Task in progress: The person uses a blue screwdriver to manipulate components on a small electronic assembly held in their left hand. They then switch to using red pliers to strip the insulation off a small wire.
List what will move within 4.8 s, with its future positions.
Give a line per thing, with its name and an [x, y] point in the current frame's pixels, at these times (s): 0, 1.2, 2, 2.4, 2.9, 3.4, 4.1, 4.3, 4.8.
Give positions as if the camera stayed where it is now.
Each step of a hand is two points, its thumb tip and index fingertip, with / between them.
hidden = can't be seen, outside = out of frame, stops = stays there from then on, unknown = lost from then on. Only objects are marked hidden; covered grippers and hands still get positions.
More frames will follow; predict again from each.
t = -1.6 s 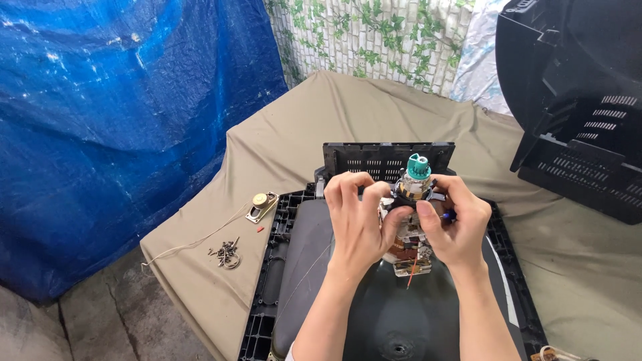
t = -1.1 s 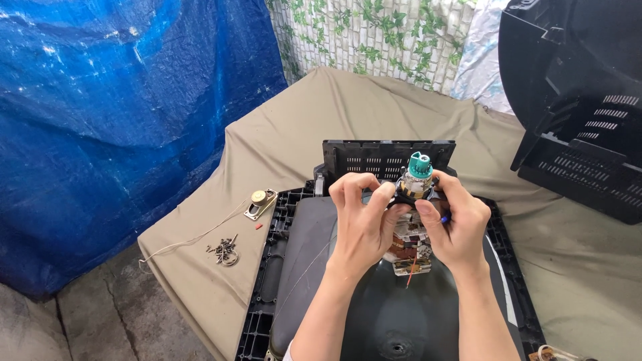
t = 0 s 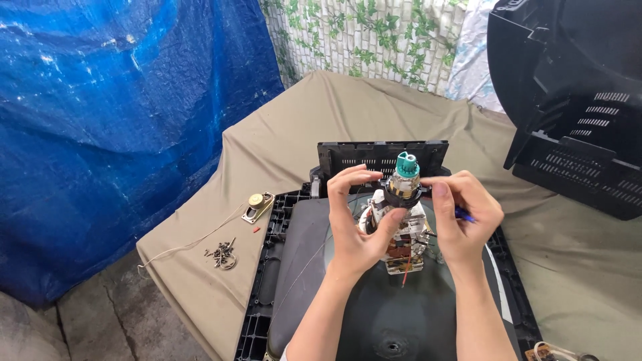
blue screwdriver: [464, 215] [473, 220] [465, 205] [457, 198] [462, 194] [474, 200] [455, 227] [441, 236] [448, 234]
left hand: [405, 205]/[369, 178] [379, 182]/[359, 163] [376, 183]/[352, 152] [408, 220]/[384, 159] [408, 195]/[376, 163] [400, 194]/[363, 164] [388, 196]/[389, 185] [386, 201]/[391, 187] [362, 190]/[366, 162]
right hand: [437, 181]/[421, 183] [431, 187]/[427, 188] [433, 187]/[433, 189] [431, 183]/[428, 185] [437, 178]/[431, 181] [446, 174]/[438, 180] [430, 190]/[417, 177] [425, 198]/[404, 189] [435, 207]/[426, 195]

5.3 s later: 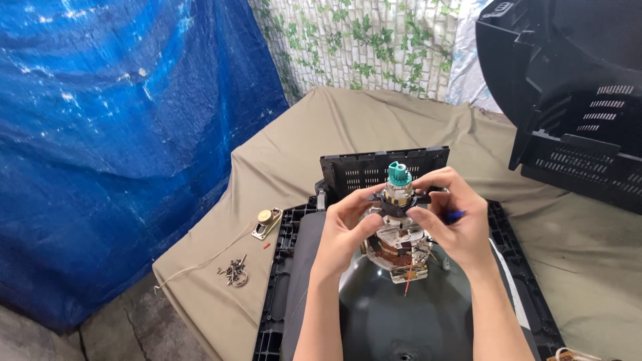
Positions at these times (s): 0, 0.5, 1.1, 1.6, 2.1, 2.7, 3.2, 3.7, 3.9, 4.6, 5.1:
blue screwdriver: [453, 216] [457, 213] [463, 201] [452, 200] [447, 205] [458, 246] [443, 246] [438, 243] [436, 241] [430, 237] [521, 212]
left hand: [387, 221]/[386, 185] [391, 229]/[381, 191] [380, 214]/[386, 171] [392, 219]/[385, 163] [385, 234]/[384, 174] [388, 248]/[392, 181] [397, 253]/[397, 186] [396, 253]/[391, 188] [393, 252]/[391, 188] [393, 252]/[391, 188] [391, 248]/[387, 184]
right hand: [409, 206]/[414, 184] [411, 211]/[413, 190] [414, 200]/[417, 205] [417, 184]/[414, 193] [419, 201]/[413, 197] [449, 257]/[451, 209] [461, 263]/[440, 231] [478, 264]/[434, 222] [474, 269]/[434, 219] [471, 262]/[431, 223] [455, 250]/[465, 251]

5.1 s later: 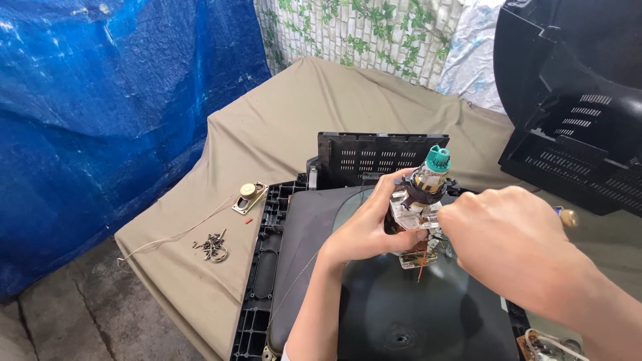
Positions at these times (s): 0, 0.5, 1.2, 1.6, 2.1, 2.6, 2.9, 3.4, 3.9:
blue screwdriver: [558, 214] [533, 283] [458, 237] [462, 236] [465, 243] [486, 254] [491, 257] [488, 316] outside
small thin wire piece: hidden hidden hidden hidden hidden hidden [438, 235] [431, 288] outside
left hand: [415, 237]/[416, 171] [413, 238]/[415, 174] [413, 242]/[414, 176] [415, 242]/[416, 176] [413, 244]/[414, 178] [418, 243]/[417, 176] [388, 224]/[377, 179] [422, 296]/[427, 267] outside
right hand: [479, 246]/[490, 248] [460, 251]/[451, 233] [458, 249]/[452, 229] [449, 230]/[443, 217] [446, 243]/[449, 227] [453, 247]/[461, 240] [450, 245]/[478, 240] [441, 306]/[477, 294] outside

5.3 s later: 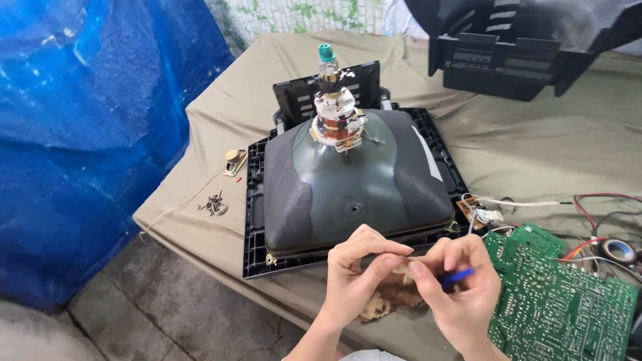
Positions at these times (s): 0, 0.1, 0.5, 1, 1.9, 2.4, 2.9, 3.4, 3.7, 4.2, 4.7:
blue screwdriver: [456, 278] [448, 279] [441, 284] [450, 285] [582, 282] [624, 307] [573, 297] [545, 270] [540, 285] stops
small thin wire piece: [409, 258] [412, 261] [400, 263] [411, 252] [422, 247] [424, 250] [431, 253] [432, 256] [430, 255] [437, 255] [432, 259]
left hand: [400, 260]/[406, 251] [400, 267]/[409, 258] [396, 274]/[396, 271] [396, 246]/[403, 250] [415, 246]/[422, 245] [417, 249]/[424, 250] [425, 254]/[431, 255] [425, 255]/[432, 256] [423, 251]/[431, 255] [433, 257]/[438, 260] [428, 260]/[430, 266]
right hand: [415, 270]/[449, 270] [420, 273]/[449, 268] [412, 280]/[432, 265] [449, 268]/[444, 247] [571, 280]/[586, 265] [617, 305]/[634, 289] [571, 293]/[576, 278] [538, 267]/[552, 255] outside outside outside

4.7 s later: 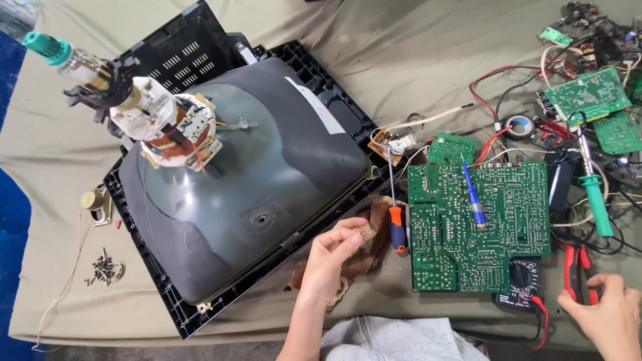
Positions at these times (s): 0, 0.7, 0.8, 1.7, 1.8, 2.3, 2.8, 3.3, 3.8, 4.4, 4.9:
red and black pliers: [579, 269] hidden hidden [366, 313] [370, 307] [327, 323] [295, 344] [280, 350] outside [297, 338] [274, 352]
small thin wire piece: [362, 235] [353, 237] [359, 245] [276, 319] [270, 320] [266, 316] [255, 326] [250, 326] [255, 321] [256, 319] [256, 298]
left hand: [359, 238]/[363, 244] [347, 244]/[352, 247] [351, 248]/[355, 251] [273, 333]/[268, 347] [268, 330]/[261, 344] [268, 332]/[258, 342] [255, 340]/[244, 353] [251, 337]/[239, 351] [253, 329]/[242, 338] [256, 335]/[241, 349] [250, 310]/[249, 320]

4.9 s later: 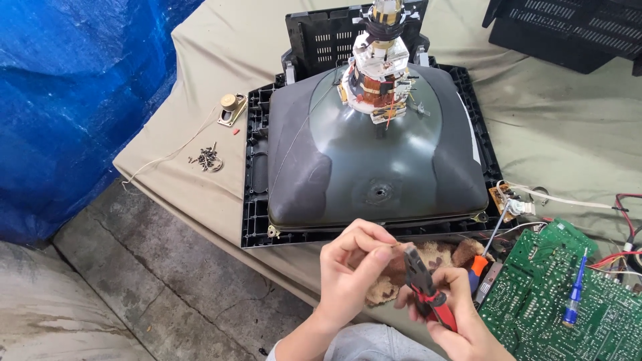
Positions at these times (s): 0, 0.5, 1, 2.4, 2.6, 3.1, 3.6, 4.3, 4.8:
red and black pliers: [428, 293] [432, 289] [428, 305] [423, 302] [412, 292] [419, 303] [409, 282] [421, 289] [402, 298]
small thin wire piece: [398, 247] [393, 232] [398, 246] [388, 257] [385, 245] [390, 259] [388, 239] [375, 219] [382, 239]
left hand: [386, 253]/[383, 260] [384, 240]/[386, 238] [389, 242]/[392, 246] [386, 250]/[384, 253] [383, 241]/[384, 249] [386, 251]/[386, 256] [387, 234]/[394, 240] [366, 224]/[370, 218] [375, 237]/[375, 236]
right hand: [437, 330]/[429, 285] [459, 344]/[412, 298] [465, 356]/[445, 338] [452, 339]/[422, 321] [433, 330]/[428, 321] [442, 337]/[439, 326] [425, 322]/[406, 307] [441, 345]/[432, 328] [426, 352]/[416, 335]

